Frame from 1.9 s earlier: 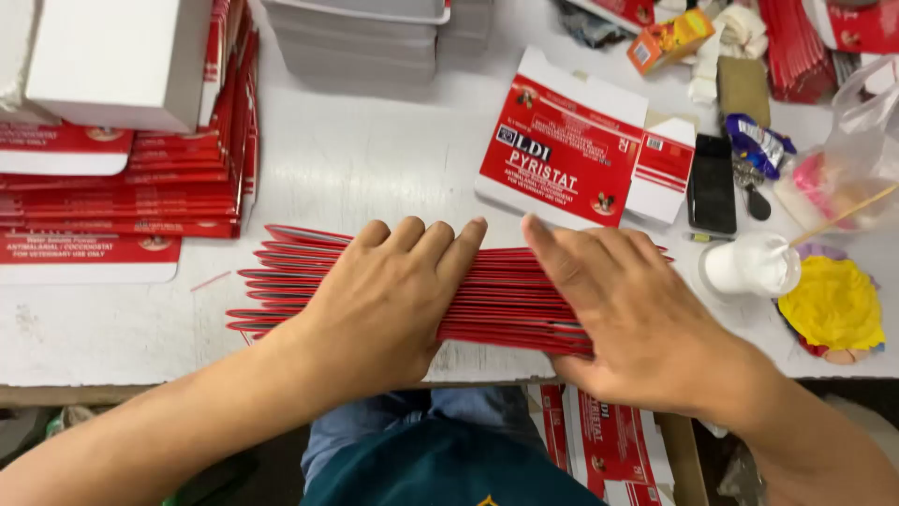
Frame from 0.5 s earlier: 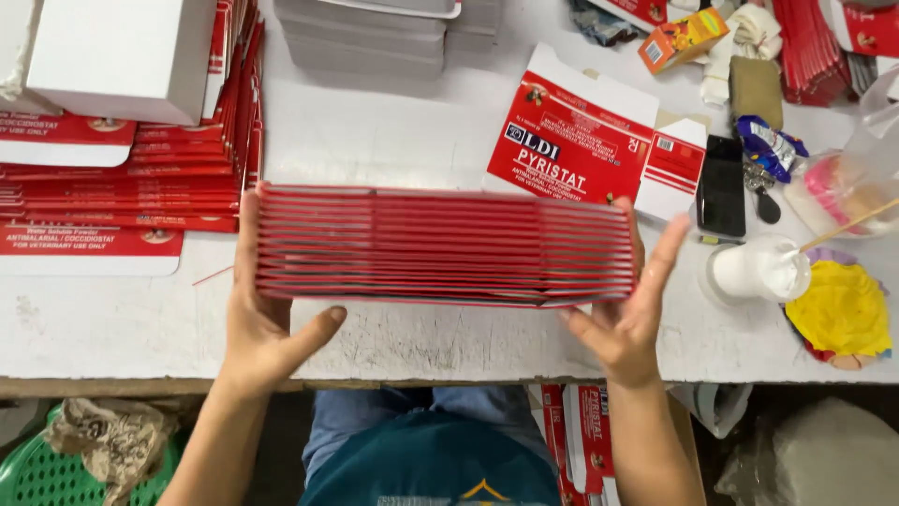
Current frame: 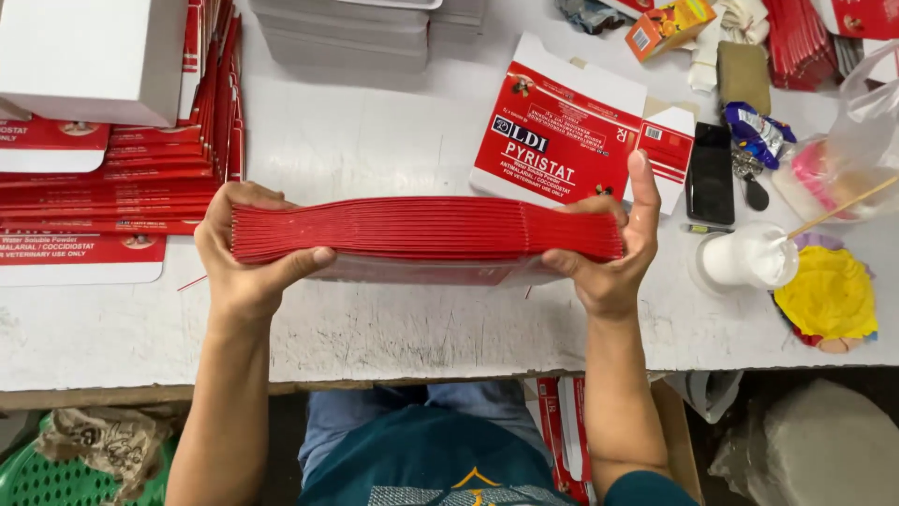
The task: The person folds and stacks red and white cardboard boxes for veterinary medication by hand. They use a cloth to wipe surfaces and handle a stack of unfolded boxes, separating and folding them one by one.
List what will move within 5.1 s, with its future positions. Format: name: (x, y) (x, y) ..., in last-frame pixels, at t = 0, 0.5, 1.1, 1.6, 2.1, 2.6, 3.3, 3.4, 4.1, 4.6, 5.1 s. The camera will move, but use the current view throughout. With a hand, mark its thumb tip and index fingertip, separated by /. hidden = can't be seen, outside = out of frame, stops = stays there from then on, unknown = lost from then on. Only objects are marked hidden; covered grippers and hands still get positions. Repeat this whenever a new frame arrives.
stack of folded red cartons: (427, 236) (427, 273) (344, 344) (476, 376) (454, 388) (463, 399) (470, 408) (476, 411) (469, 408) stops
yellow and purple cloth: (827, 295) (827, 295) (827, 295) (831, 278) (613, 260) (617, 277) (578, 332) (578, 317) (587, 338) (577, 305) (578, 306)
left hand: (326, 253)/(281, 218) (320, 310)/(212, 202) (375, 195)/(380, 174) (447, 176)/(459, 203) (408, 184)/(418, 233) (440, 203)/(432, 247) (471, 219)/(460, 242) (472, 218)/(459, 250) (473, 231)/(465, 237) (471, 229)/(461, 251) (475, 234)/(468, 240)
right hand: (546, 255)/(636, 165) (554, 322)/(677, 209) outside/(587, 404) (813, 300)/(864, 287) (674, 310)/(683, 273) (574, 270)/(579, 262) (557, 314)/(567, 295) (557, 299)/(572, 284) (557, 324)/(568, 320) (553, 320)/(565, 322) (556, 317)/(563, 310)

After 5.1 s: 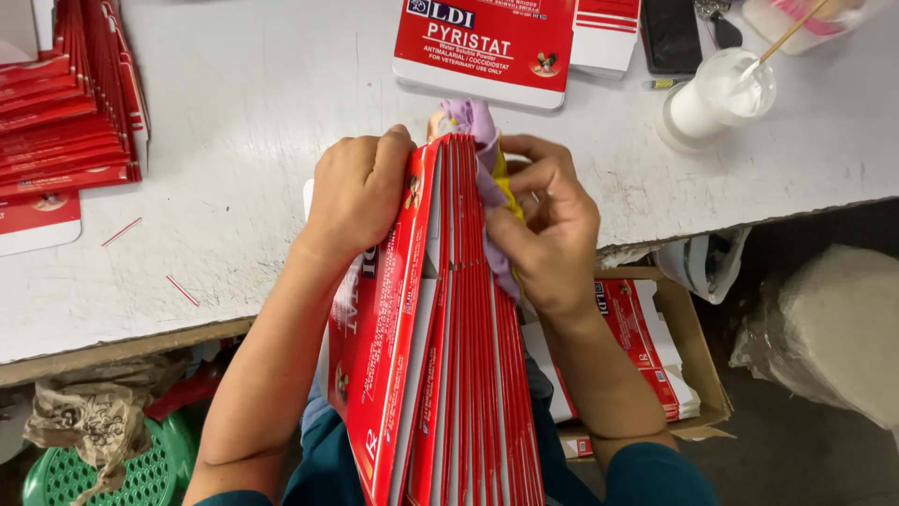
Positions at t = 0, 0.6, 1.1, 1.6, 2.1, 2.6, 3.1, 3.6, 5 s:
yellow and purple cloth: (489, 176) (500, 144) (461, 150) (448, 156) (490, 162) (437, 149) (433, 118) (451, 142) (455, 85)
left hand: (404, 147)/(403, 159) (380, 136)/(400, 173) (386, 135)/(406, 166) (377, 150)/(392, 167) (396, 146)/(408, 172) (375, 130)/(404, 166) (375, 134)/(405, 173) (368, 132)/(396, 172) (382, 135)/(402, 168)
right hand: (493, 210)/(497, 200) (518, 179)/(522, 168) (464, 202)/(475, 183) (482, 184)/(489, 163) (531, 183)/(531, 159) (455, 203)/(466, 185) (461, 184)/(466, 150) (536, 201)/(491, 152) (485, 168)/(499, 105)

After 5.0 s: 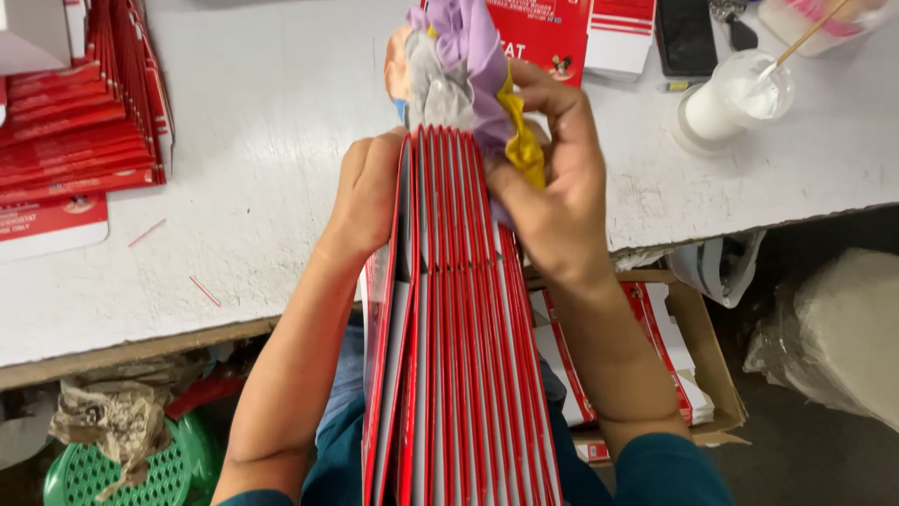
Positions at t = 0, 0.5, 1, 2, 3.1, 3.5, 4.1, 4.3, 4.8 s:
stack of folded red cartons: (452, 323) (426, 303) (284, 229) (327, 183) (399, 213) (386, 234) (398, 215) (403, 219) (399, 213)
yellow and purple cloth: (471, 91) (754, 156) (860, 71) stops
left hand: (396, 139)/(415, 172) (345, 120)/(364, 162) (189, 82)/(240, 114) (77, 170)/(144, 195) (358, 207)/(320, 136) (359, 215)/(348, 177) (368, 182)/(356, 132) (367, 174)/(360, 122) (369, 171)/(346, 129)
right hand: (497, 172)/(512, 110) (744, 216)/(816, 168) unknown

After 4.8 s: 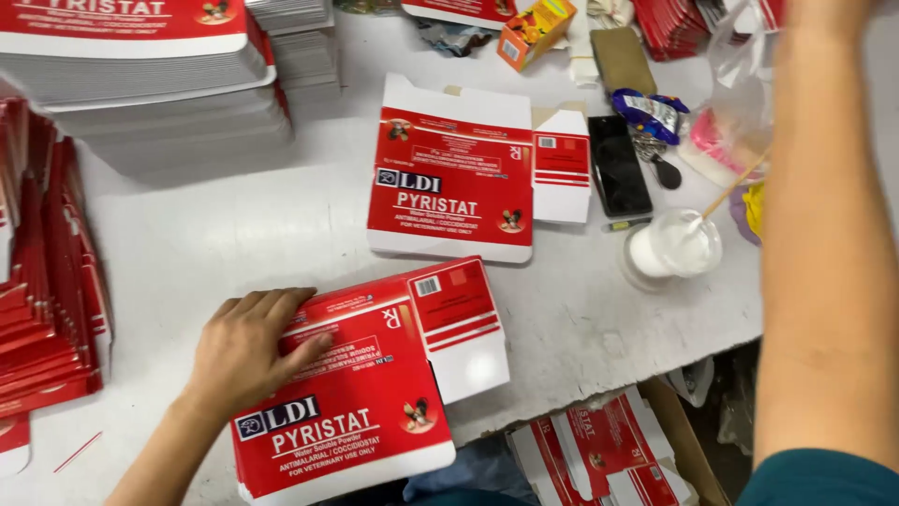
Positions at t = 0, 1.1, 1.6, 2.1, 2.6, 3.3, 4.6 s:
stack of folded red cartons: (365, 379) (361, 330) (353, 345) (346, 346) (353, 354) (350, 353) (341, 358)
unfolded red carton with brown inner side: (461, 8) outside outside (664, 41) (771, 85) (791, 112) (705, 116)
left hand: (329, 342)/(302, 295) (331, 336)/(295, 273) (326, 329)/(292, 274) (320, 326)/(288, 273) stops
right hand: (526, 67)/(524, 38) (420, 2)/outside unknown

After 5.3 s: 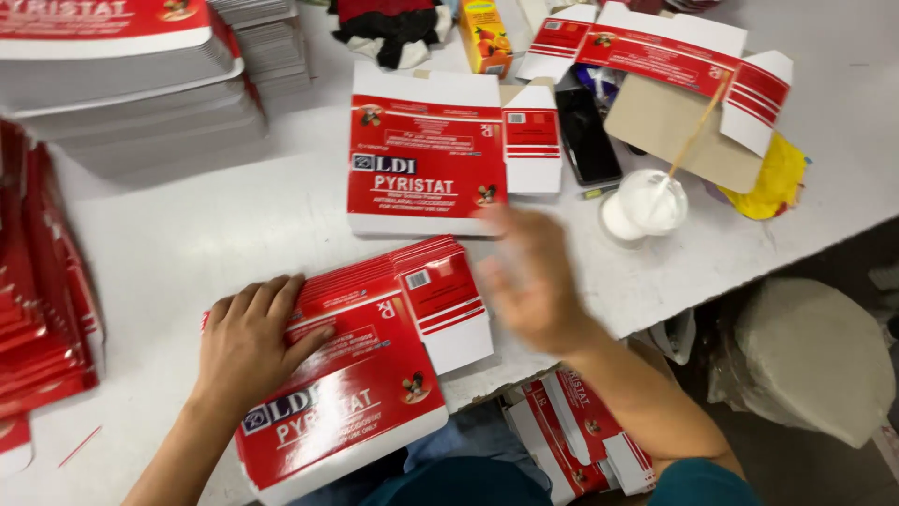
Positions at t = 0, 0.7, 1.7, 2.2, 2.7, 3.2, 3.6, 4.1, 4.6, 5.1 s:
stack of folded red cartons: (351, 365) (328, 373) (320, 367) (283, 392) (133, 425) outside outside (187, 312) (227, 316) (267, 282)
left hand: (329, 326)/(292, 274) (302, 329)/(276, 271) (253, 406)/(184, 352) (213, 410)/(108, 355) (106, 470)/outside (329, 371)/(231, 297) outside (40, 378)/(80, 378) (80, 377)/(111, 372) outside
right hand: (499, 254)/(504, 208) (429, 285)/(433, 226) (470, 310)/(479, 218) (425, 301)/(447, 209) (370, 250)/(468, 13) (317, 369)/(22, 295) (370, 252)/(423, 76) (366, 235)/(313, 238) (351, 278)/(350, 237) (404, 262)/(420, 207)

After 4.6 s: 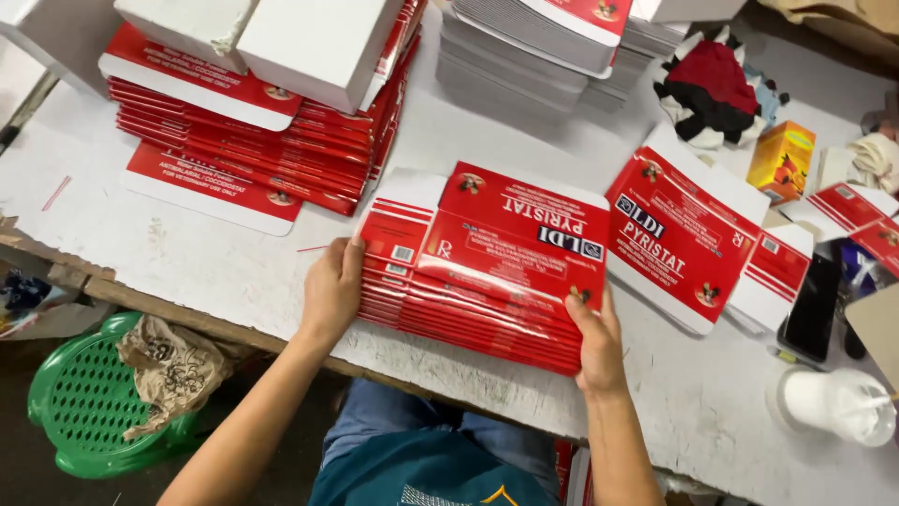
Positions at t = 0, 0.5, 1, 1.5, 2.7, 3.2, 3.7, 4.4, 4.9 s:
stack of folded red cartons: (480, 267) (516, 261) (656, 183) (405, 48) outside (300, 28) (300, 43) (318, 42) (318, 42)
smooth white block: (323, 45) (353, 19) (416, 137) (452, 258) (452, 258) (452, 258) (452, 258) (445, 250) (454, 241)
worn white block: (185, 28) (185, 28) (185, 28) (185, 28) (18, 172) outside outside outside outside
left hand: (353, 239)/(357, 246) (395, 50)/outside (435, 214)/(393, 122) (351, 132)/(342, 89) (12, 241)/(2, 214) (191, 12)/outside (249, 52)/outside (471, 328)/(479, 221) (478, 273)/(450, 179)
right hand: (571, 299)/(575, 265) (614, 314)/(647, 278) (756, 305)/(765, 256) (570, 106)/(580, 62) (377, 58)/(423, 51) (361, 62)/(420, 54) (368, 46)/(445, 31) (604, 241)/(646, 217) (597, 236)/(630, 207)

